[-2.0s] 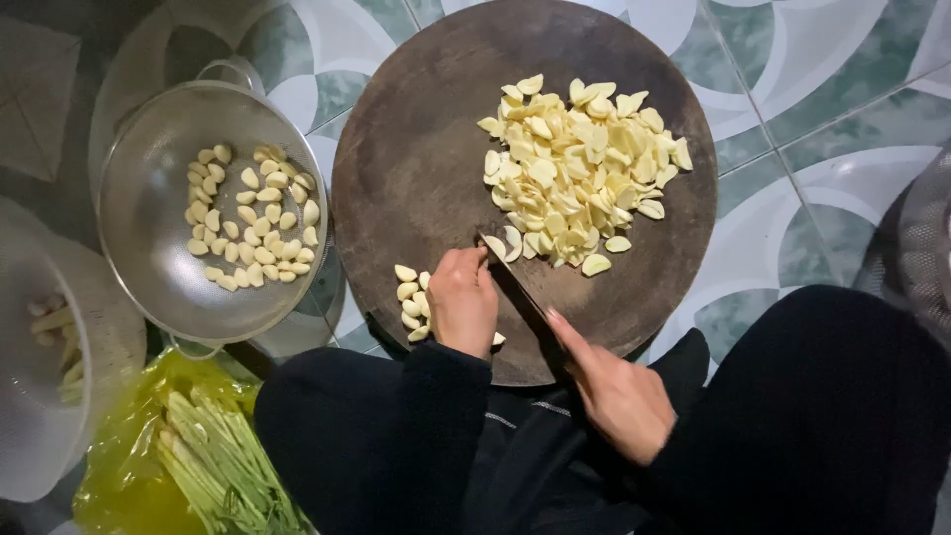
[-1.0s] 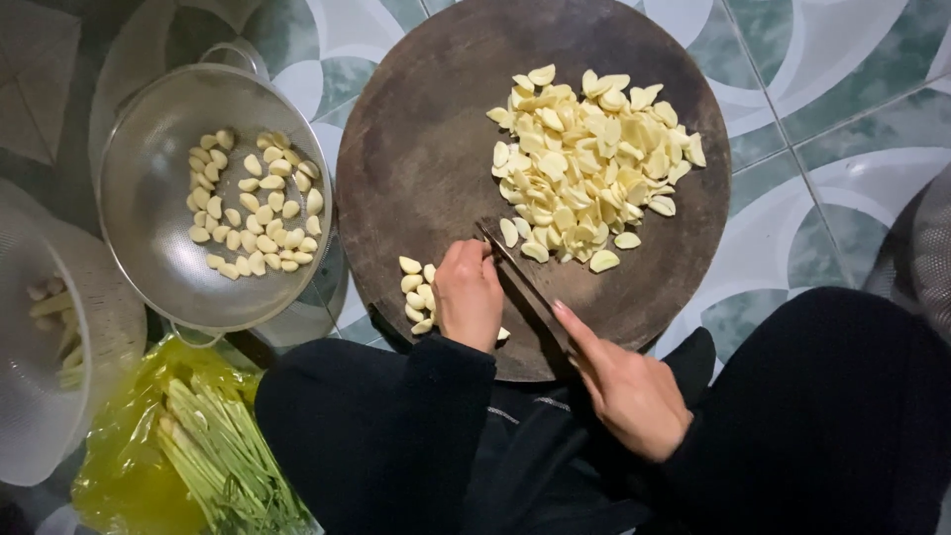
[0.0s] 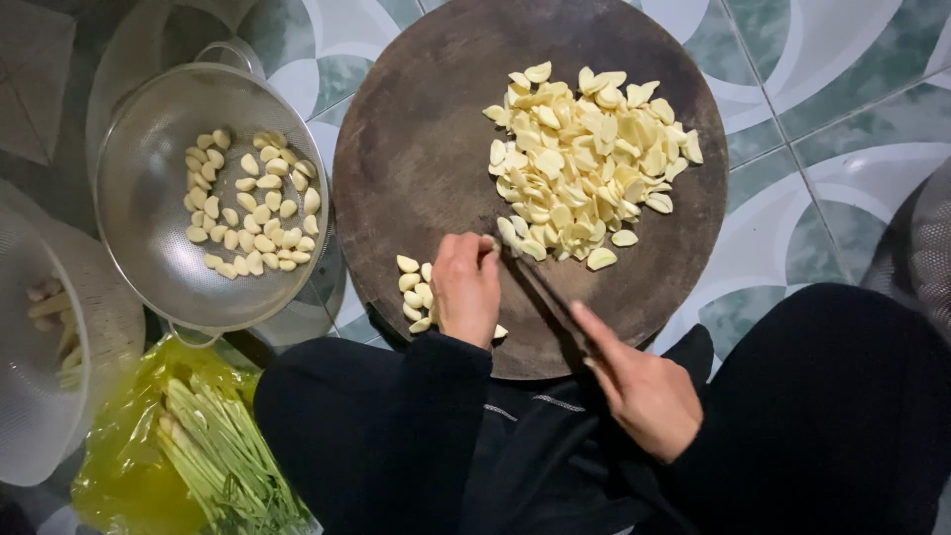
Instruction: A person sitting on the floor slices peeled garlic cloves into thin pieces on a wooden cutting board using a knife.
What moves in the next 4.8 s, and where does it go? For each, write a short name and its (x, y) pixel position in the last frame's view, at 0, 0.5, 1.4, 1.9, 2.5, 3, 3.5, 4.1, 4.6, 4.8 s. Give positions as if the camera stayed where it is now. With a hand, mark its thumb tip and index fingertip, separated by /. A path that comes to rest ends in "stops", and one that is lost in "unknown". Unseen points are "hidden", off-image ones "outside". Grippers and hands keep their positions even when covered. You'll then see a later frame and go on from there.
knife with wooden handle: (556, 303) (594, 255) (602, 192) (615, 217) (621, 228) (548, 257) (570, 258) (557, 277) (548, 294) (548, 305)
peeled garlic clove: (493, 244) (536, 256) (565, 279) (580, 283) (589, 288) hidden hidden hidden hidden hidden
peeled garlic clove: (426, 272) (426, 272) (426, 272) (426, 272) (426, 272) (426, 272) (426, 272) (466, 239) (491, 254) (488, 252)
left hand: (491, 258)/(489, 250) (543, 262)/(531, 260) (561, 286)/(560, 282) (574, 301)/(571, 292) (582, 299)/(582, 288) (472, 313)/(476, 306) (195, 428)/(174, 410) (463, 245)/(458, 232) (481, 262)/(486, 242) (482, 265)/(488, 249)
right hand: (596, 367)/(579, 306) (601, 338)/(610, 315) (571, 301)/(583, 283) (585, 297)/(590, 295) (587, 305)/(594, 302) (569, 335)/(576, 333) (605, 306)/(624, 299) (597, 342)/(599, 313) (590, 360)/(588, 300) (590, 383)/(572, 319)

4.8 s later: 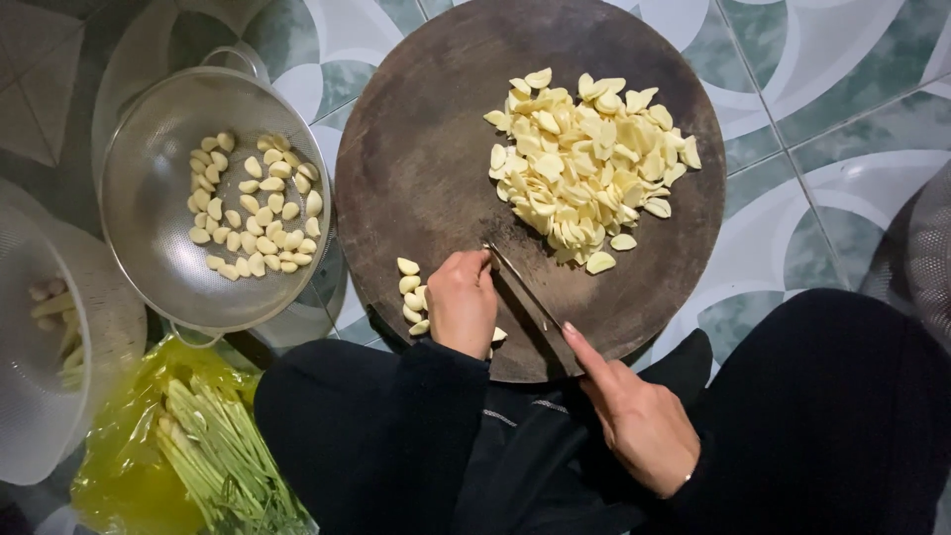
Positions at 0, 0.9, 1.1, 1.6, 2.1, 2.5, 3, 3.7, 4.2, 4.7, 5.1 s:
knife with wooden handle: (547, 314) (520, 297) (552, 318) (540, 311) (524, 292) (579, 300) (609, 228) (597, 224) (591, 230) (640, 241) (626, 240)
peeled garlic clove: (487, 260) (488, 255) (489, 256) (486, 256) (484, 262) (522, 268) (571, 276) (582, 302) (587, 313) stops
left hand: (481, 273)/(487, 257) (478, 274)/(486, 259) (481, 273)/(486, 259) (481, 273)/(485, 263) (482, 273)/(486, 263) (504, 268)/(506, 252) (568, 286)/(566, 279) (576, 314)/(579, 304) (579, 325)/(584, 322) (569, 314)/(578, 300) (582, 321)/(582, 313)
right hand: (587, 392)/(571, 328) (553, 366)/(537, 308) (597, 390)/(580, 328) (581, 385)/(561, 323) (564, 361)/(544, 302) (610, 374)/(604, 308) (591, 321)/(604, 315) (585, 318)/(592, 312) (593, 320)/(600, 323) (601, 311)/(604, 310) (591, 308)/(592, 305)

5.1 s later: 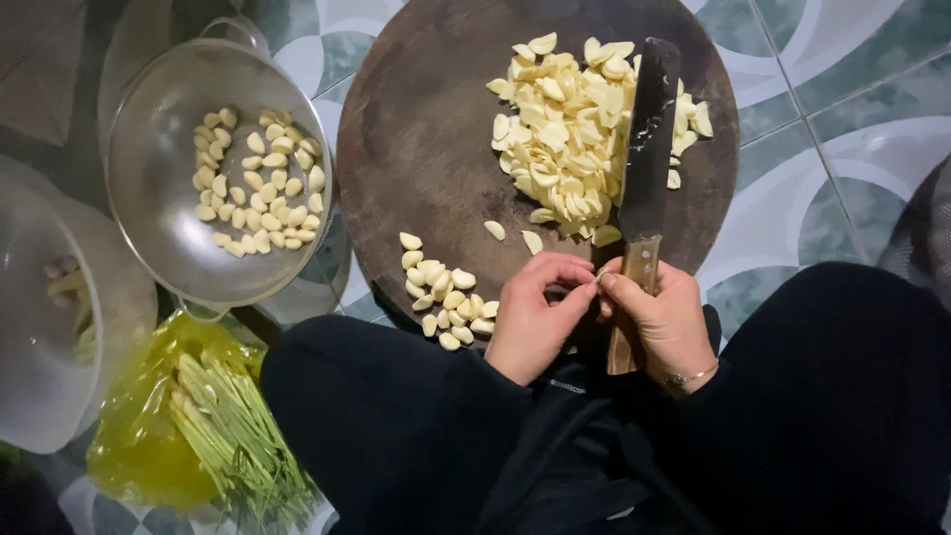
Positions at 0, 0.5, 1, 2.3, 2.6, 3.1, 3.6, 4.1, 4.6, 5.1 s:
knife with wooden handle: (642, 208) (598, 220) (537, 280) (539, 272) (562, 282) (539, 273) (534, 268) (557, 295) (568, 280) (558, 283)
peeled garlic clove: (410, 241) (410, 241) (410, 241) (493, 229) (496, 224) (498, 225) (494, 231) (507, 219) hidden hidden
peeled garlic clove: hidden hidden hidden hidden hidden hidden hidden hidden (498, 242) (512, 266)
left hand: (593, 291)/(593, 283) (202, 395)/(194, 392) (383, 273)/(397, 244) (483, 237)/(491, 220) (486, 236)/(491, 223) (484, 234)/(491, 220) (483, 233)/(488, 223) (463, 226)/(473, 210) (487, 241)/(489, 222) (503, 269)/(507, 253)
right hand: (604, 279)/(605, 276) (587, 303)/(582, 288) (565, 334)/(571, 307) (570, 337)/(557, 274) (600, 353)/(589, 292) (573, 340)/(560, 277) (572, 337)/(556, 275) (603, 358)/(583, 299) (601, 346)/(591, 283) (591, 345)/(583, 284)

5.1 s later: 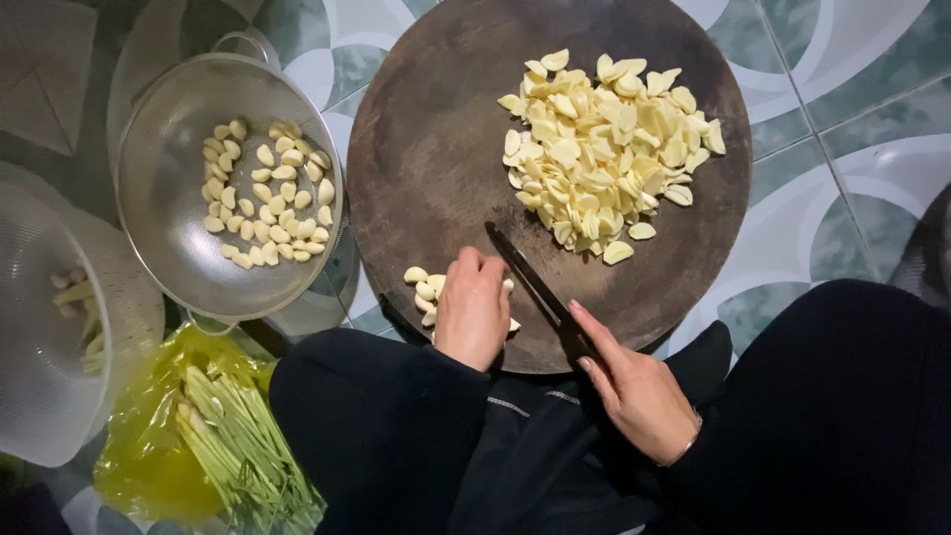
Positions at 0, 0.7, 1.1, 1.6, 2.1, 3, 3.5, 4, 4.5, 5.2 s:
knife with wooden handle: (553, 303) (610, 265) (613, 203) (595, 223) (625, 225) (674, 207) (670, 206) (687, 215) (725, 203) (724, 189)
peeled garlic clove: (507, 285) (507, 266) (507, 253) (507, 253) (507, 253) (507, 253) (507, 253) (507, 253) (507, 253) hidden
thin garlic slice: hidden hidden (591, 270) (583, 287) (605, 293) (628, 272) (631, 272) (634, 279) hidden hidden
left hand: (497, 289)/(502, 272) (559, 243)/(558, 230) (583, 275)/(585, 263) (577, 293)/(582, 283) (595, 308)/(600, 294) (621, 278)/(615, 272) (628, 282)/(622, 277) (632, 291)/(626, 283) (604, 327)/(607, 310) (583, 156)/(583, 154)
right hand: (587, 366)/(577, 304) (614, 346)/(624, 306) (599, 291)/(602, 280) (588, 303)/(598, 308) (608, 305)/(614, 314) (644, 287)/(644, 282) (637, 285)/(639, 282) (646, 289)/(646, 284) (669, 271)/(665, 267) (669, 252)/(664, 249)

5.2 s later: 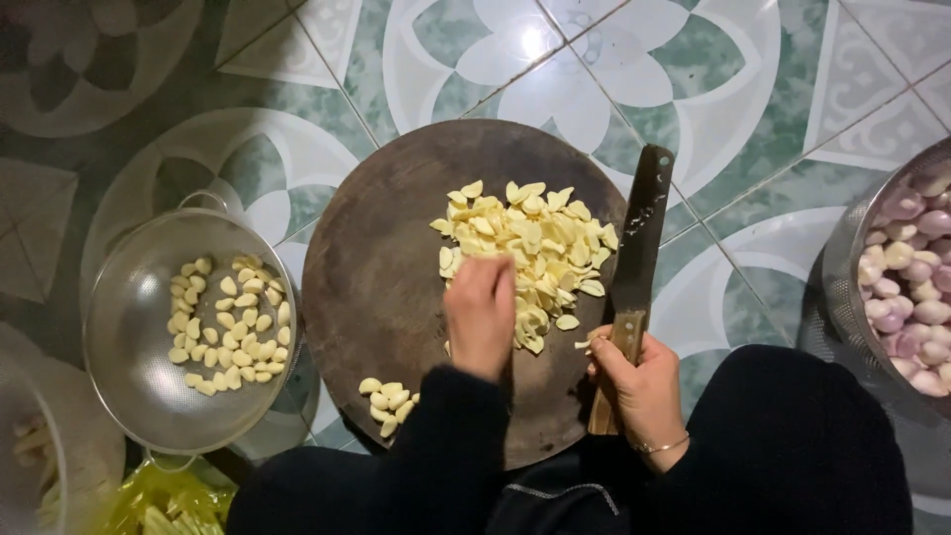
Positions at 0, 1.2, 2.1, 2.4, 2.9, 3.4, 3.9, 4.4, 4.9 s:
knife with wooden handle: (632, 287) (633, 283) (623, 276) (614, 278) (606, 280) (587, 289) (599, 285) (605, 287) (632, 286)
thin garlic slice: hidden hidden (522, 314) (531, 316) (559, 335) (554, 337) (561, 340) (562, 356) hidden
left hand: (509, 269)/(510, 266) (513, 308)/(516, 303) (524, 318)/(522, 318) (524, 322)/(527, 311) (551, 329)/(547, 320) (553, 342)/(551, 325) (560, 345)/(567, 324) (567, 362)/(571, 336) (508, 329)/(517, 315)
right hand: (596, 345)/(593, 342) (594, 337)/(596, 335) (582, 347)/(585, 334) (577, 347)/(579, 330) (577, 340)/(580, 330) (557, 357)/(562, 341) (562, 348)/(569, 339) (563, 345)/(571, 344) (588, 328)/(591, 329)

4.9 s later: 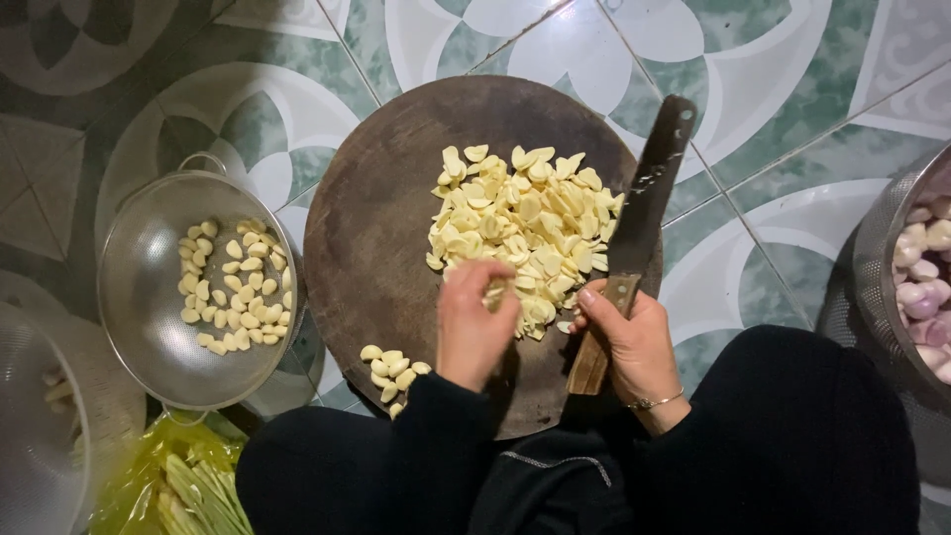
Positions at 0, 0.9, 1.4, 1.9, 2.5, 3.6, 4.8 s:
knife with wooden handle: (632, 248) (603, 240) (594, 247) (621, 246) (626, 237) (626, 251) (619, 241)
left hand: (503, 291)/(512, 277) (553, 306)/(553, 298) (549, 313)/(546, 305) (507, 271)/(502, 267) (534, 289)/(528, 280) (554, 304)/(553, 307) (549, 299)/(546, 313)
right hand: (583, 292)/(587, 293) (557, 306)/(564, 292) (556, 309)/(563, 300) (577, 294)/(578, 293) (566, 303)/(565, 290) (557, 310)/(567, 296) (568, 305)/(577, 302)

